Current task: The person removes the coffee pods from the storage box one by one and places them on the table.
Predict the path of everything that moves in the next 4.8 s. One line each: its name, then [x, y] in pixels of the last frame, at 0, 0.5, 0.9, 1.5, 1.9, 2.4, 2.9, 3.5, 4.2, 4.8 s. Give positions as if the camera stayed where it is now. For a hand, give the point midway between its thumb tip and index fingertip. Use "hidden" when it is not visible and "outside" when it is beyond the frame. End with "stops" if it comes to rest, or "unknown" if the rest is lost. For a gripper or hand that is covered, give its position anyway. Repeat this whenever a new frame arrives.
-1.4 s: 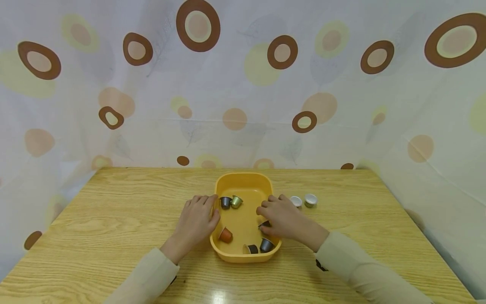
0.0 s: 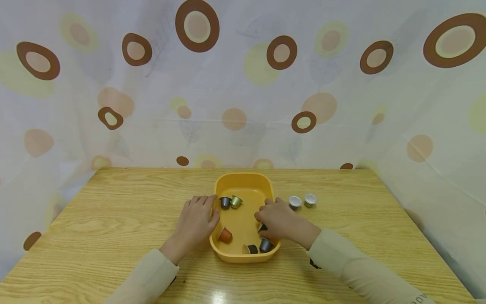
black coffee pod with silver lid: [263, 228] [262, 227] [262, 224] [263, 216] [267, 208] [274, 197] [288, 194] [303, 196] [320, 194] [325, 197]
right hand: [266, 227] [267, 226] [265, 222] [264, 212] [268, 204] [275, 195] [289, 193] [302, 195] [318, 193] [324, 195]

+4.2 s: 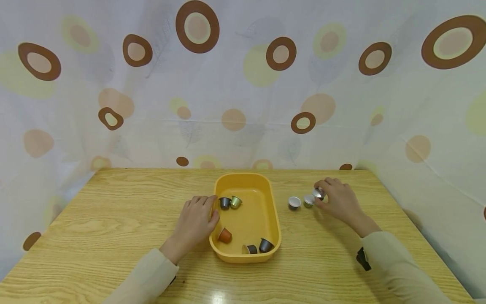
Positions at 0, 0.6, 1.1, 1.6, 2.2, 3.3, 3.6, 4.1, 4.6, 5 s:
right hand: [318, 193] [324, 196] [324, 198] [324, 198] [325, 198] [308, 194] [298, 197] [287, 202] [275, 209] [270, 216]

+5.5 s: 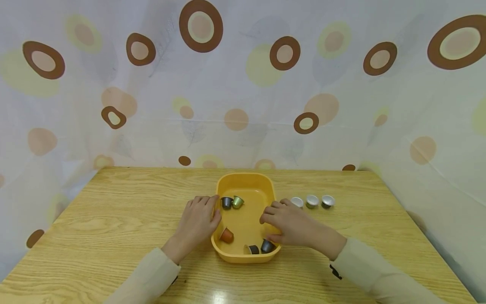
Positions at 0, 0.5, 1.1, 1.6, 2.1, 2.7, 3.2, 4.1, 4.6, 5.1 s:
black coffee pod with silver lid: [268, 246] [268, 246] [266, 246] [265, 244] [264, 240] [264, 238] [264, 237] [263, 231] [264, 226] [269, 217]
right hand: [268, 228] [267, 234] [266, 240] [267, 239] [268, 237] [271, 234] [271, 234] [269, 230] [269, 226] [273, 216]

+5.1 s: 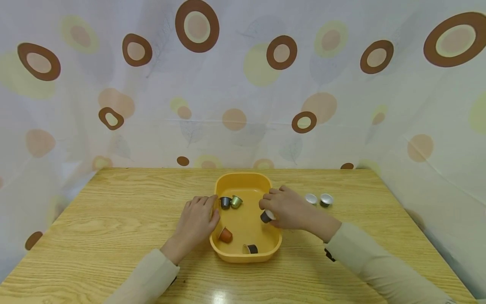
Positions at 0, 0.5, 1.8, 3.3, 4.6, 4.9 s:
black coffee pod with silver lid: [267, 216] [275, 206] [298, 213] stops
right hand: [271, 215] [278, 207] [298, 215] [298, 214] [287, 205] [280, 206]

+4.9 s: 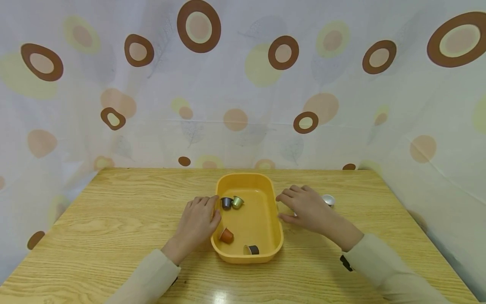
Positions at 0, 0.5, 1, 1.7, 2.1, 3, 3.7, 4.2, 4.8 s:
black coffee pod with silver lid: [252, 250] [252, 250] [252, 250] [252, 250] [252, 250] [249, 246] [249, 240] [254, 233] [262, 224]
right hand: [282, 207] [269, 216] [261, 230] [254, 241] [252, 244] [251, 247] [253, 241] [256, 233] [262, 223]

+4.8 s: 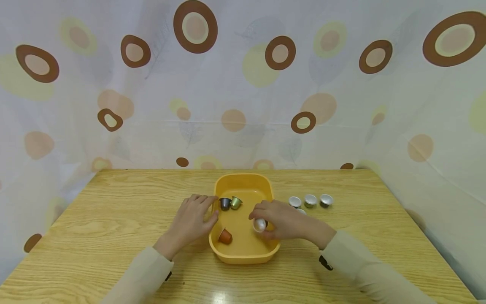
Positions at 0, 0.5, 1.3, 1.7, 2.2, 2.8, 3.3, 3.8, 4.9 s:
black coffee pod with silver lid: [260, 224] [266, 216] [288, 206] [299, 209] [310, 210] [317, 212] stops
right hand: [260, 224] [267, 216] [287, 205] [297, 207] [309, 209] [315, 212] stops

